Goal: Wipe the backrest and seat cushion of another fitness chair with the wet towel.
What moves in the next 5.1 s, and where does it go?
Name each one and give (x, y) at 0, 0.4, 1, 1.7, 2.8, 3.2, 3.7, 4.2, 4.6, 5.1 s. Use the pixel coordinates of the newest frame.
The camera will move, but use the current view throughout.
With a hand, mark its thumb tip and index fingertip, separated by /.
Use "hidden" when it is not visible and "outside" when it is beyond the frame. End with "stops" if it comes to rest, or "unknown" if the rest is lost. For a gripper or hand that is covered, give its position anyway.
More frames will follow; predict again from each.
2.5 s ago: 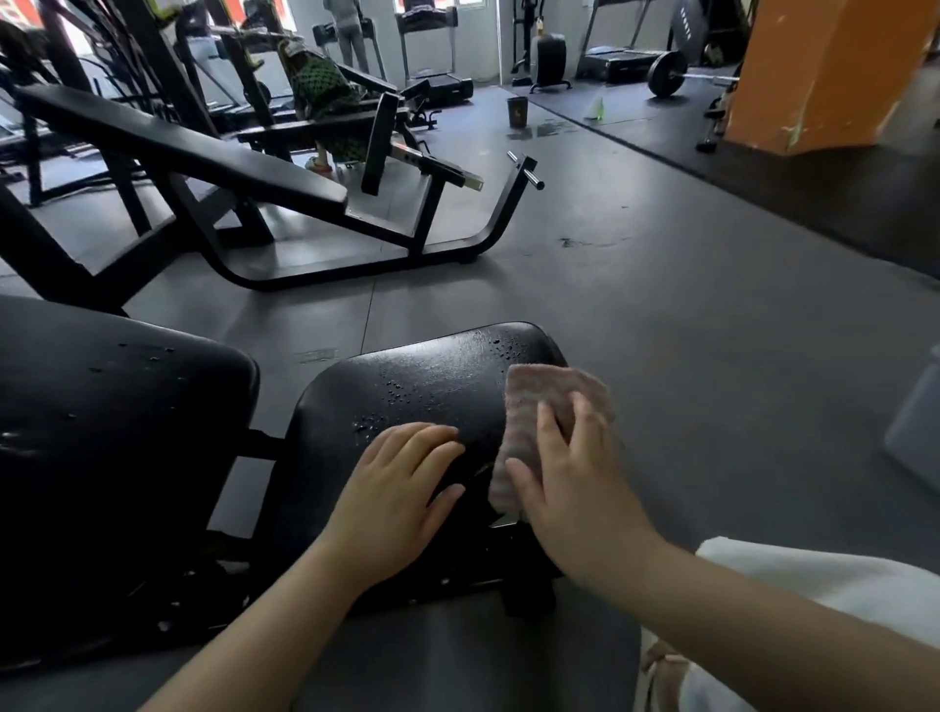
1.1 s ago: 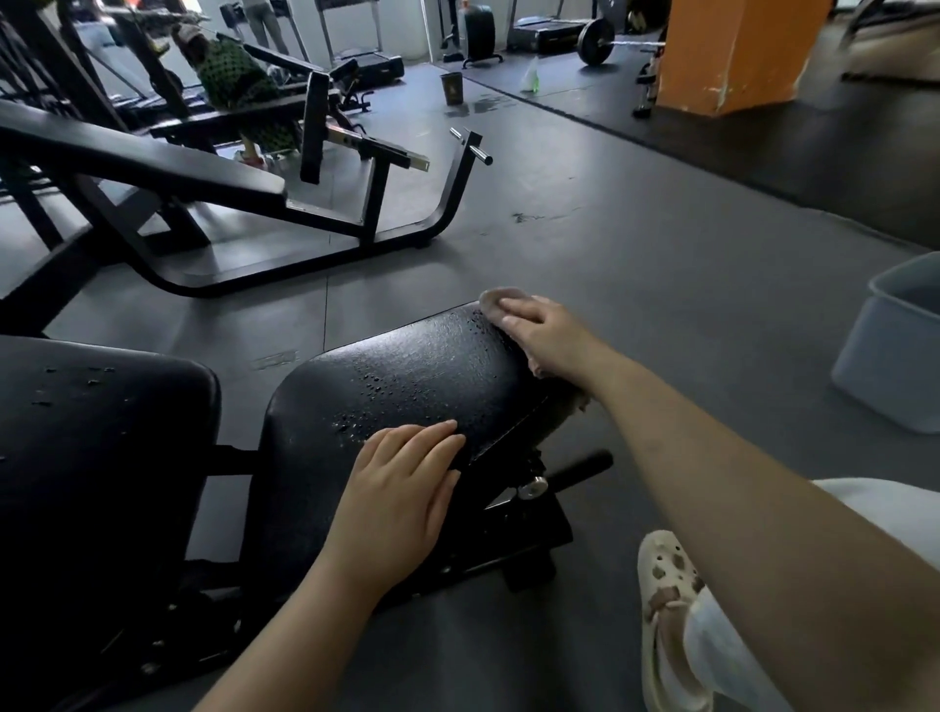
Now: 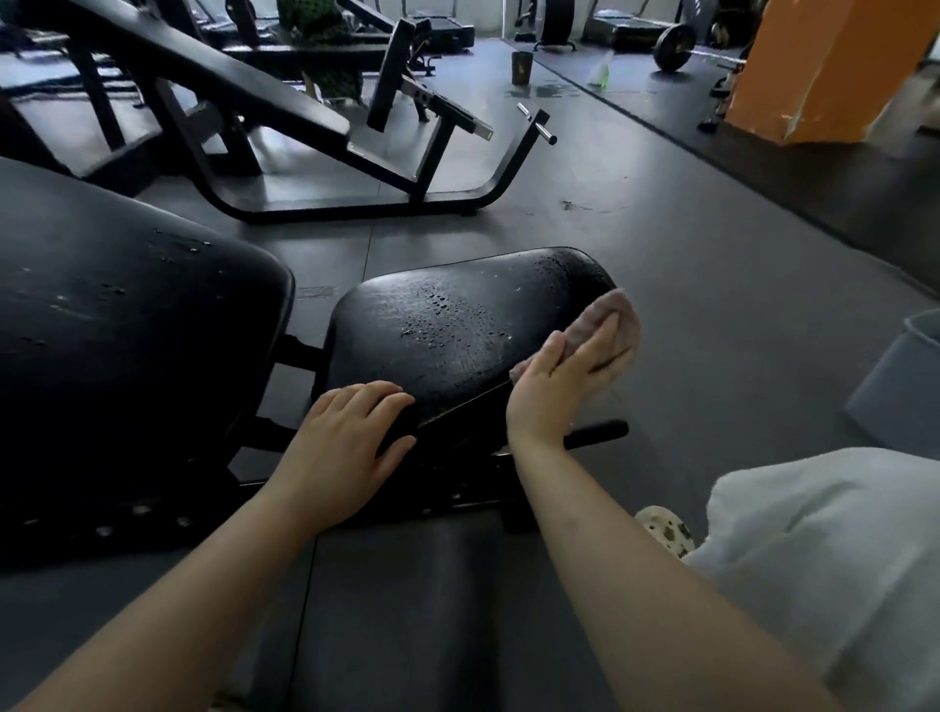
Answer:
pink striped towel: (590, 338) (478, 397) (454, 447) (392, 468) (368, 431) (349, 438) (364, 422) (365, 423) (382, 450) (513, 384)
left hand: (409, 437)/(400, 404) (383, 430)/(391, 410) (400, 461)/(423, 438) (445, 463)/(374, 459) (323, 413)/(311, 396) (356, 413)/(296, 418) (343, 396)/(309, 381) (352, 403)/(311, 397) (433, 446)/(357, 421) (569, 395)/(548, 333)
right hand: (554, 326)/(606, 311) (403, 412)/(469, 369) (507, 456)/(465, 428) (460, 462)/(411, 459) (441, 428)/(403, 392) (450, 427)/(425, 394) (440, 426)/(421, 397) (449, 430)/(430, 401) (521, 397)/(510, 374) (633, 320)/(603, 303)

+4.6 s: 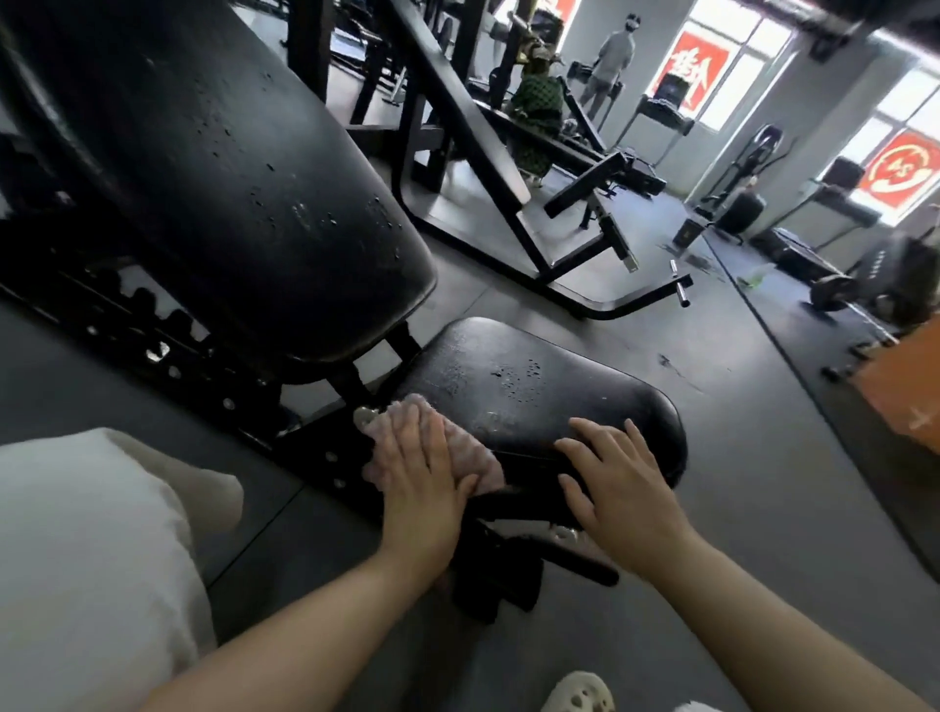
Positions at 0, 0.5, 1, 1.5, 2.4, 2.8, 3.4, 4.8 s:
pink striped towel: (429, 446) (559, 465) (627, 466) (620, 455) (631, 415) (574, 385) (503, 349) (624, 406)
left hand: (467, 470)/(426, 412) (601, 505)/(612, 445) (661, 482)/(682, 440) (653, 467)/(631, 415) (682, 452)/(652, 428) (669, 412)/(641, 405) (696, 384)/(660, 414) (725, 476)/(679, 453)
right hand: (566, 478)/(564, 456) (691, 480)/(672, 451) (704, 430)/(662, 414) (710, 406)/(675, 407) (633, 386)/(599, 384) unknown

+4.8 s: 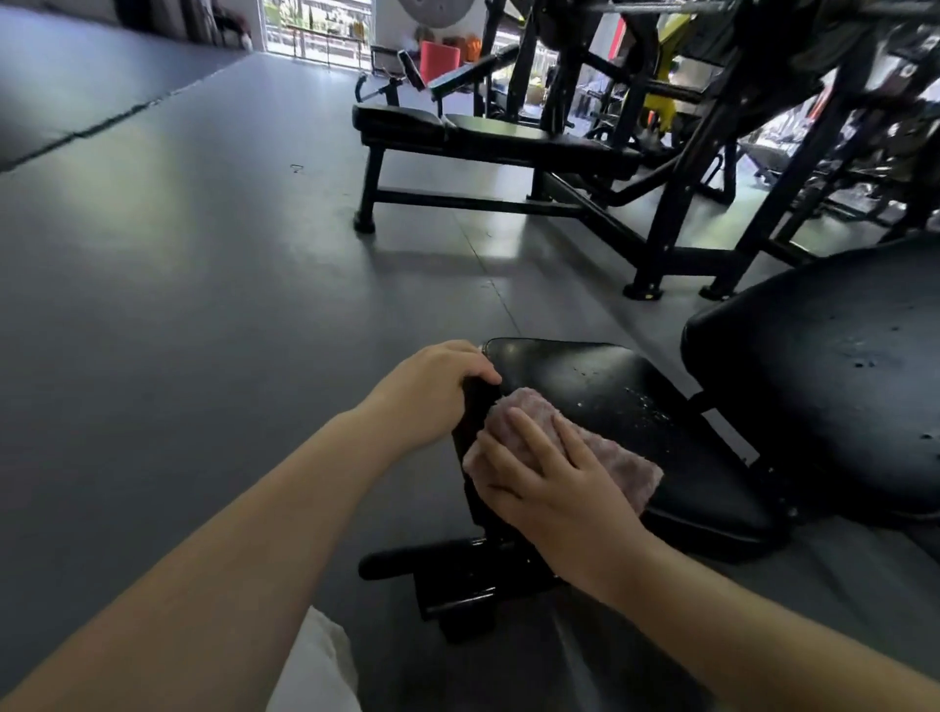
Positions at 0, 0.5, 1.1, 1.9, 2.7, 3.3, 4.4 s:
pink striped towel: (561, 452) (546, 450) (726, 520) (727, 511) (703, 530) (599, 481) (726, 462)
left hand: (440, 376)/(493, 374) (470, 370)/(489, 377) (725, 538)/(697, 523) (755, 555)/(756, 519) (745, 530)/(709, 524) (648, 469)/(583, 456) (783, 504)/(756, 475)
right hand: (518, 513)/(486, 479) (514, 524)/(501, 510) (798, 586)/(750, 546) (788, 528)/(751, 478) (802, 544)/(704, 497) (734, 516)/(699, 487) (833, 493)/(801, 442)

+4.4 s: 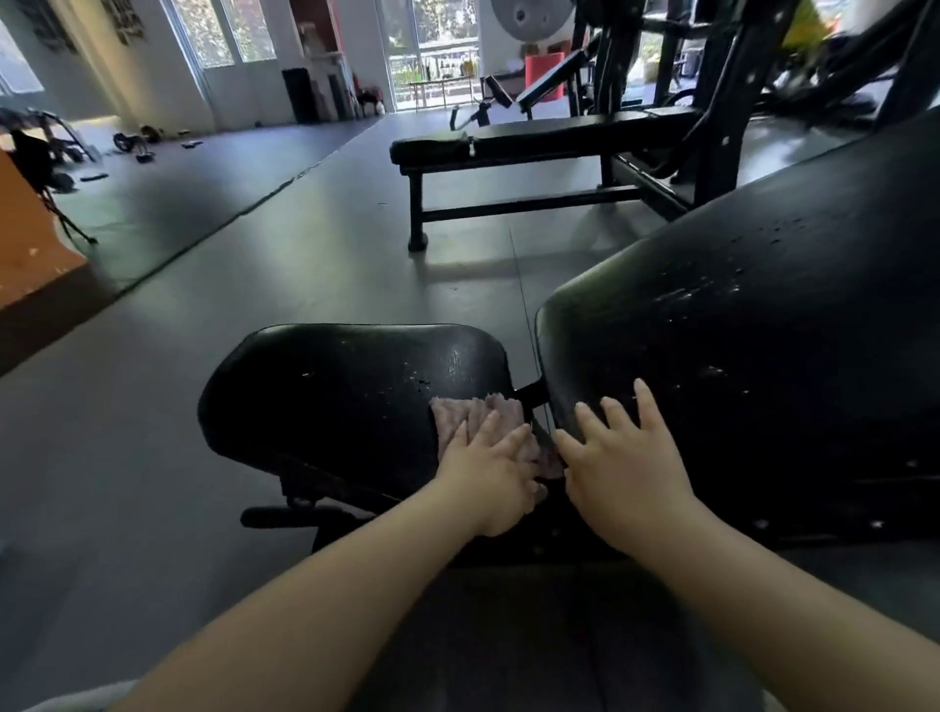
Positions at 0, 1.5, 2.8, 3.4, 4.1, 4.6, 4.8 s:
pink striped towel: (488, 433) (305, 417) (408, 344) (334, 343) (460, 353) (448, 407) (454, 355)
left hand: (536, 480)/(546, 451) (311, 446)/(335, 425) (278, 399)/(287, 398) (274, 411)/(286, 407) (278, 412)/(291, 403) stops
right hand: (549, 463)/(543, 409) (443, 489)/(434, 445) (364, 334)/(384, 313) (282, 342)/(288, 316) (429, 348)/(454, 325) (418, 418)/(434, 378) (430, 359)/(447, 333)

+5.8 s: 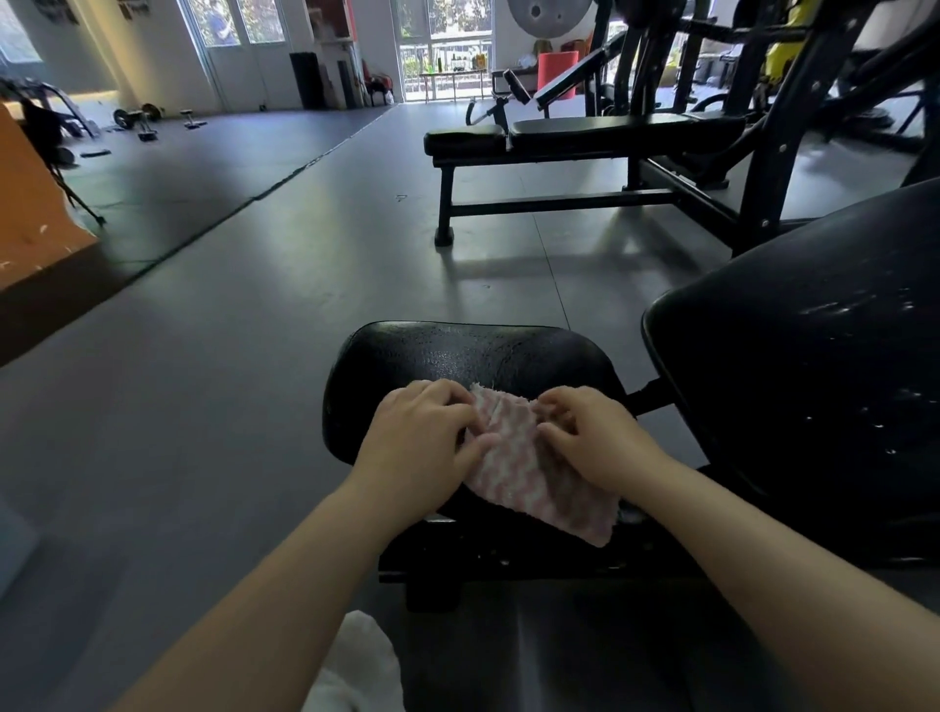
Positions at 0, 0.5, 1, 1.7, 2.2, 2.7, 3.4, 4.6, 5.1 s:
pink striped towel: (536, 467) (534, 426) (548, 432) (590, 411) (557, 481) (410, 386) (416, 375) (463, 346) (498, 392)
left hand: (505, 434)/(477, 441) (471, 453)/(453, 472) (475, 456)/(459, 433) (471, 487)/(492, 429) (430, 470)/(449, 401) (298, 422)/(321, 363) (447, 398)/(452, 358) (499, 361)/(501, 331) (530, 417)/(545, 382)
right hand: (537, 425)/(530, 406) (542, 364)/(526, 357) (501, 433)/(504, 384) (568, 399)/(586, 378) (529, 509)/(512, 433) (337, 398)/(348, 352) (561, 463)/(549, 444) (570, 452)/(551, 440) (578, 455)/(560, 440)

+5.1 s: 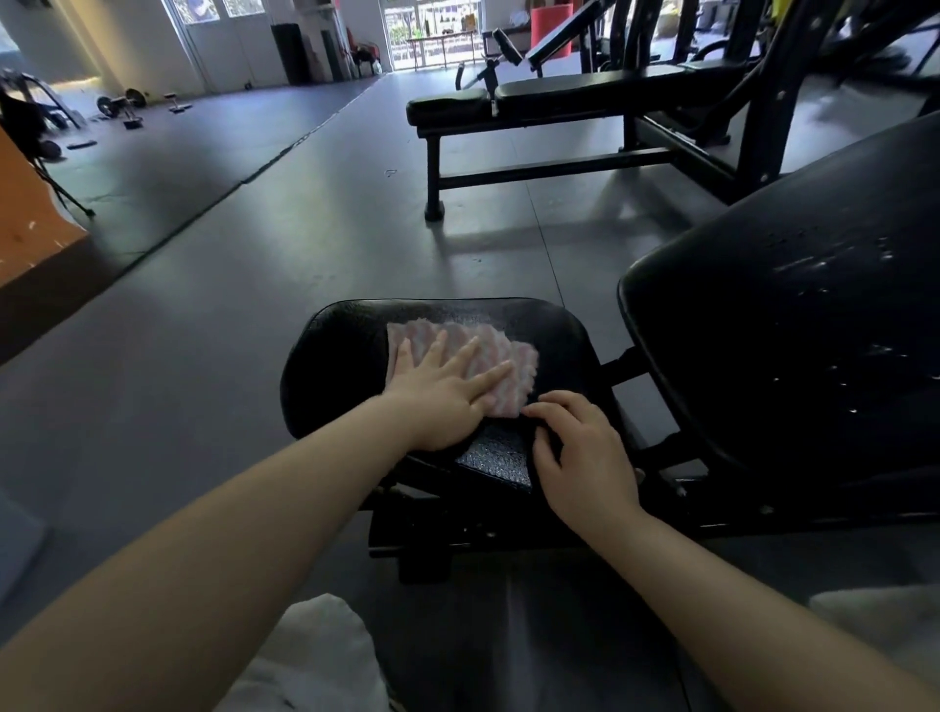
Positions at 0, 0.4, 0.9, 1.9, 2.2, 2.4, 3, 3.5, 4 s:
pink striped towel: (464, 367) (512, 437) (509, 319) (573, 432) (553, 336) (554, 329) (586, 422) (612, 470) (743, 453)
left hand: (496, 392)/(513, 355) (543, 475)/(566, 429) (545, 336)/(546, 309) (608, 455)/(631, 426) (592, 352)/(595, 327) (604, 343)/(598, 329) (648, 466)/(651, 424) (627, 483)/(639, 455) (705, 408)/(713, 387)
right hand: (542, 427)/(526, 413) (696, 461)/(695, 442) (657, 419)/(660, 410) (658, 424)/(660, 403) (659, 414)/(655, 405) (665, 413)/(660, 411) (674, 439)/(660, 422) (654, 568)/(652, 492) (776, 411)/(788, 375)

